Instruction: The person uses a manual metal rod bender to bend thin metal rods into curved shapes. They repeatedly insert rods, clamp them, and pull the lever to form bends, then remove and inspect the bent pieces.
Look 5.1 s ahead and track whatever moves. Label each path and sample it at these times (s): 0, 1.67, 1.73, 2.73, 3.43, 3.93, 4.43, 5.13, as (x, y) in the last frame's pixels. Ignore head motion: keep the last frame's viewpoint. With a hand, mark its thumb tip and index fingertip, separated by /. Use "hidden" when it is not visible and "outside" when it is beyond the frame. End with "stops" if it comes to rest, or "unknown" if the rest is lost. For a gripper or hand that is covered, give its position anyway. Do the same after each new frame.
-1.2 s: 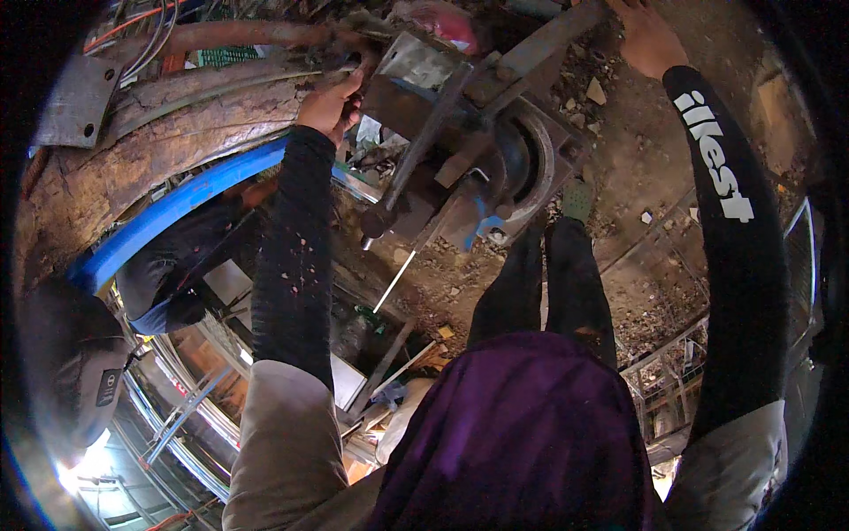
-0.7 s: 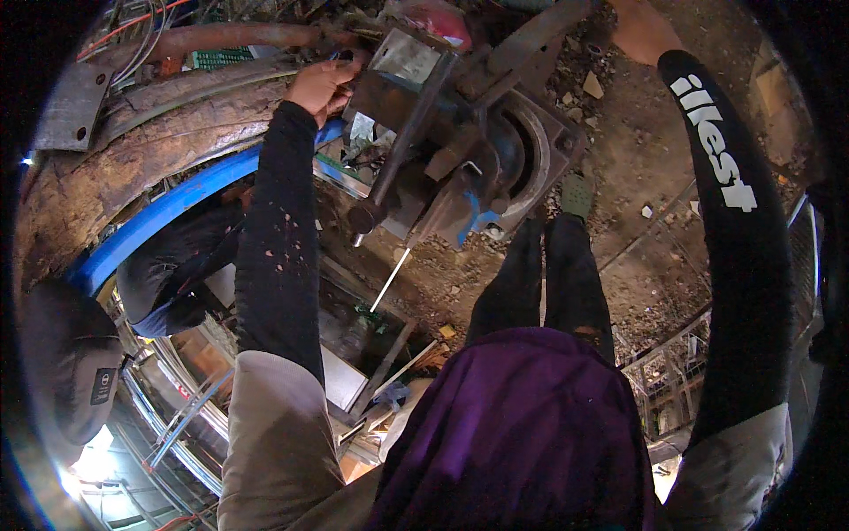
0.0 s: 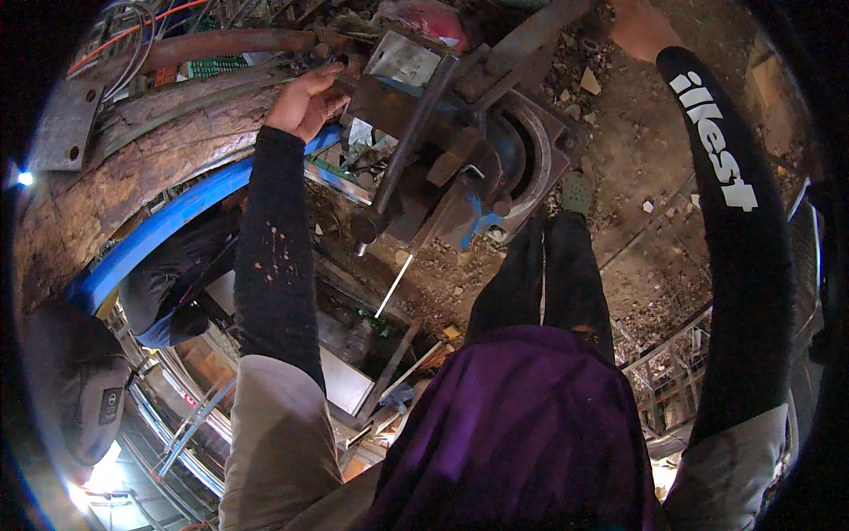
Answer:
long flat steel bender lever: (564, 13) (582, 37) (589, 37) (598, 53) (604, 69) (614, 82) (621, 95) (626, 115)
round steel clamp handle: (413, 133) (415, 113) (418, 110) (381, 103) (380, 99) (379, 95) (379, 89) (378, 83)
left hand: (320, 52)/(347, 67) (400, 145)/(352, 111) (408, 143)/(354, 105) (395, 122)/(361, 91) (392, 120)/(361, 89) (392, 116)/(362, 83) (391, 114)/(363, 82) (391, 106)/(362, 75)
right hand: (636, 35)/(605, 9) (627, 35)/(617, 0) (639, 38)/(631, 5) (662, 56)/(650, 29) (665, 85)/(660, 55) (675, 96)/(669, 71) (681, 112)/(677, 89) (682, 141)/(682, 126)

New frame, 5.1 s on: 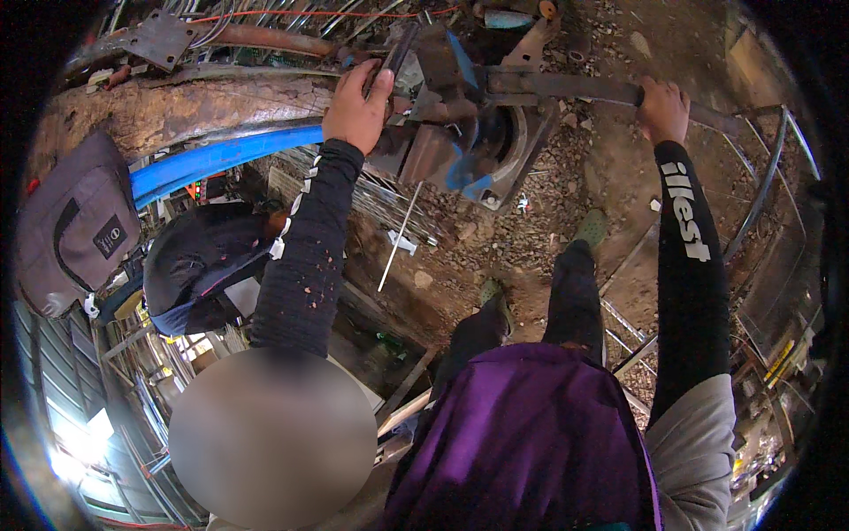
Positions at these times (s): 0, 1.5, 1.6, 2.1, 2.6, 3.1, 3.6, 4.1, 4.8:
thin metal rod with hooked end: (414, 199) (414, 199) (414, 199) (414, 199) (414, 199) (414, 199) (429, 201) (424, 213) (425, 218)
long flat steel bender lever: (597, 89) (614, 128) (616, 135) (618, 137) (611, 117) (572, 49) (531, 17) stops
round steel clamp handle: (385, 74) (388, 60) (389, 61) (390, 56) (390, 72) (404, 108) (433, 98) (445, 100) (450, 131)
left hand: (389, 75)/(371, 63) (389, 61)/(377, 54) (388, 62)/(378, 56) (389, 56)/(372, 52) (386, 71)/(368, 72) (373, 241)/(364, 238) (424, 234)/(428, 242) (427, 234)/(425, 249) (430, 238)/(427, 250)
right hand: (650, 100)/(647, 86) (656, 151)/(660, 139) (657, 160)/(658, 149) (658, 166)/(658, 148) (655, 138)/(658, 121) (620, 44)/(609, 22) (431, 34)/(427, 12) (470, 1)/(464, 6) (434, 99)/(475, 86)

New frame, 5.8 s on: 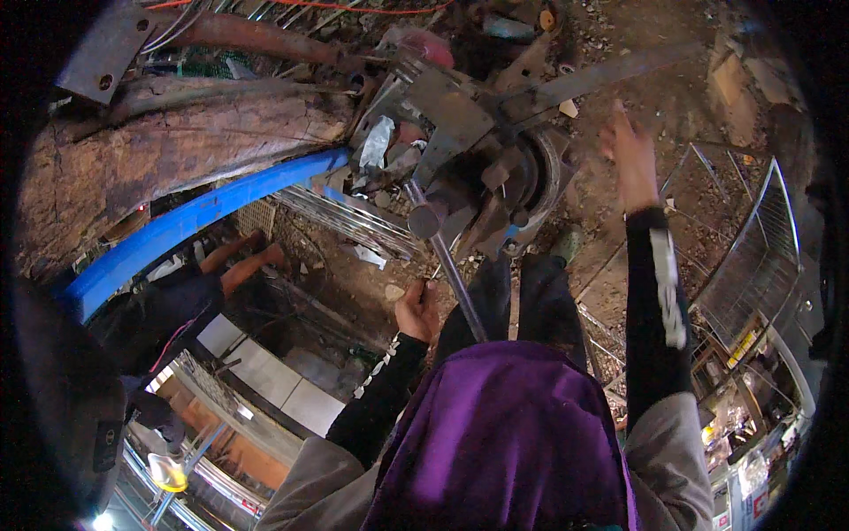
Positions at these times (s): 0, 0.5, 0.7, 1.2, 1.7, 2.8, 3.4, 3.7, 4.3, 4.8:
thin metal rod with hooked end: (443, 260) (441, 267) (441, 267) (436, 267) (434, 268) (430, 274) (430, 274) (430, 274) (434, 275) (437, 270)
long flat steel bender lever: (604, 73) (535, 53) (531, 52) (541, 56) (534, 54) (545, 56) stops
left hand: (421, 281)/(424, 294) (434, 285)/(432, 285) (433, 286)/(432, 286) (422, 286)/(426, 287) (422, 285)/(423, 290) (376, 88)/(388, 90) (362, 95)/(379, 86) (364, 110)/(371, 92) (421, 294)/(422, 292) (425, 287)/(426, 289)
right hand: (615, 110)/(607, 119) (545, 30)/(548, 37) (536, 27)/(539, 35) (551, 35)/(554, 42) (543, 30)/(551, 38) (555, 35)/(584, 43) stops

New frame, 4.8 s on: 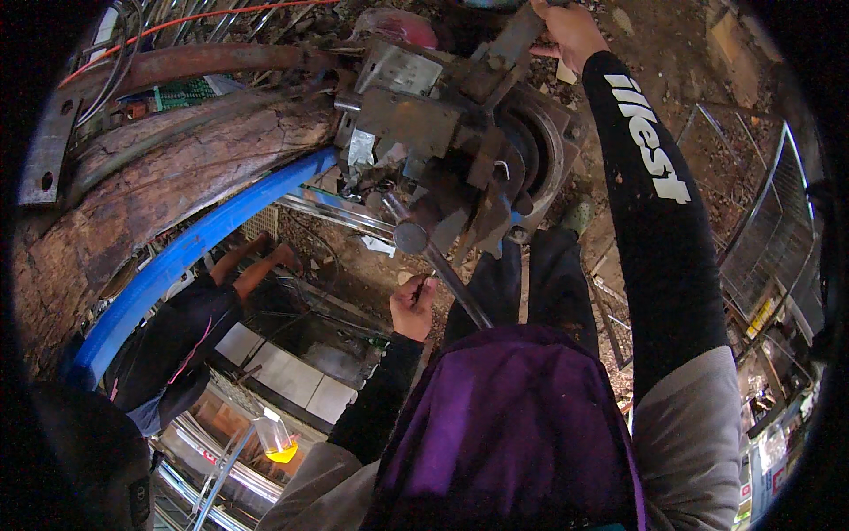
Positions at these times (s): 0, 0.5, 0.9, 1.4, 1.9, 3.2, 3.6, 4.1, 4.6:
thin metal rod with hooked end: (436, 268) (437, 272) (439, 274) (438, 274) (437, 274) (429, 276) (435, 269) (447, 249) (459, 290)
long flat steel bender lever: (523, 27) (522, 27) (521, 27) (522, 27) (535, 33) (546, 37) (530, 30) (513, 20) (507, 25)
left hand: (430, 283)/(431, 284) (431, 285)/(434, 289) (432, 288)/(434, 291) (434, 287)/(437, 291) (428, 286)/(433, 297) (418, 302)/(421, 304) (424, 292)/(422, 293) (419, 287)/(425, 301) (418, 321)/(422, 340)

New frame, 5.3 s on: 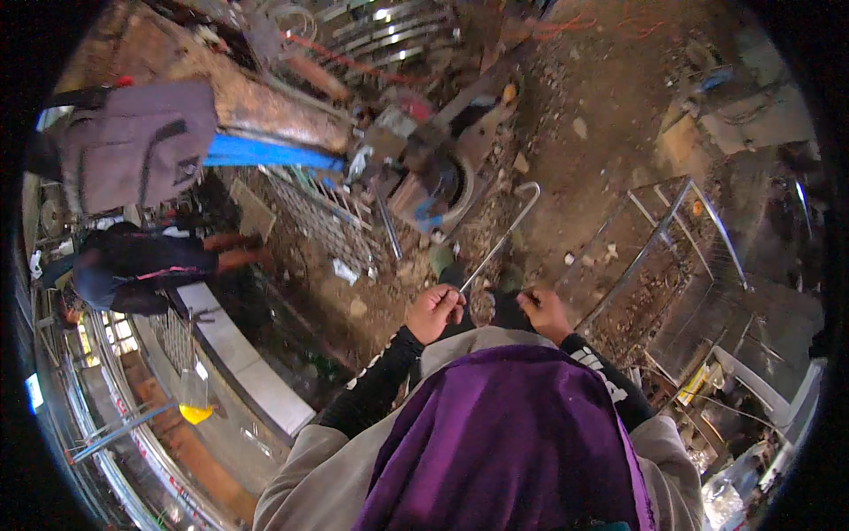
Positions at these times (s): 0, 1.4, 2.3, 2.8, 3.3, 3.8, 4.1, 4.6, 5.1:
thin metal rod with hooked end: (494, 252) (721, 138) (702, 168) (704, 205) (678, 193) (591, 190) (538, 234) (513, 254) (520, 259)
left hand: (453, 294)/(458, 303) (472, 265)/(477, 249) (472, 269)/(476, 260) (497, 249)/(491, 226) (482, 267)/(476, 252) (435, 258)/(443, 253) (402, 266)/(419, 266) (375, 266)/(398, 263) (381, 271)/(403, 268)
right hand: (519, 294)/(522, 301) (816, 258)/(820, 253) (815, 248)/(816, 259) unknown

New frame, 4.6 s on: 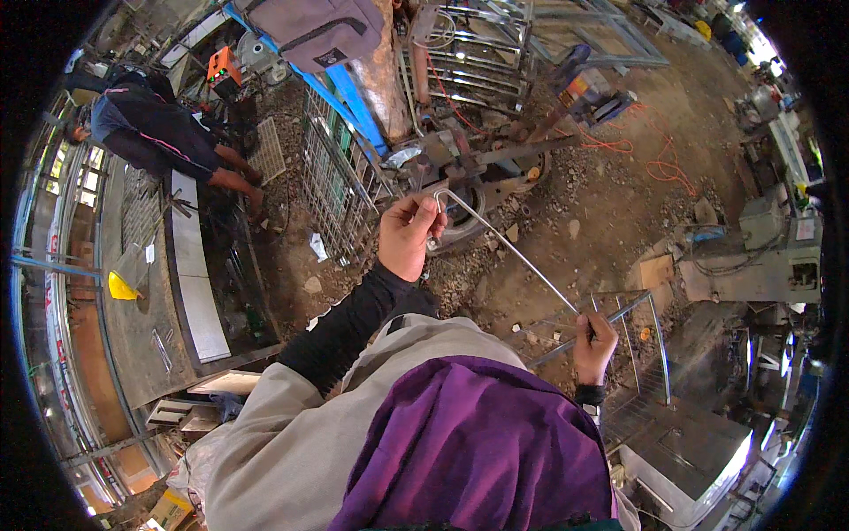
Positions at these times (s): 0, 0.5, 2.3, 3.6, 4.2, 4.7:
thin metal rod with hooked end: (515, 250) (519, 254) (550, 304) (578, 280) (590, 232) (483, 210)
left hand: (429, 199)/(439, 211) (431, 204)/(442, 215) (504, 219)/(487, 233) (425, 194)/(414, 218) (533, 282)/(534, 276) (441, 235)/(438, 235)
right hand: (581, 317)/(582, 317) (584, 321)/(586, 317) (587, 370)/(585, 376) (609, 349)/(605, 364) (562, 322)/(549, 327) (442, 298)/(437, 297)

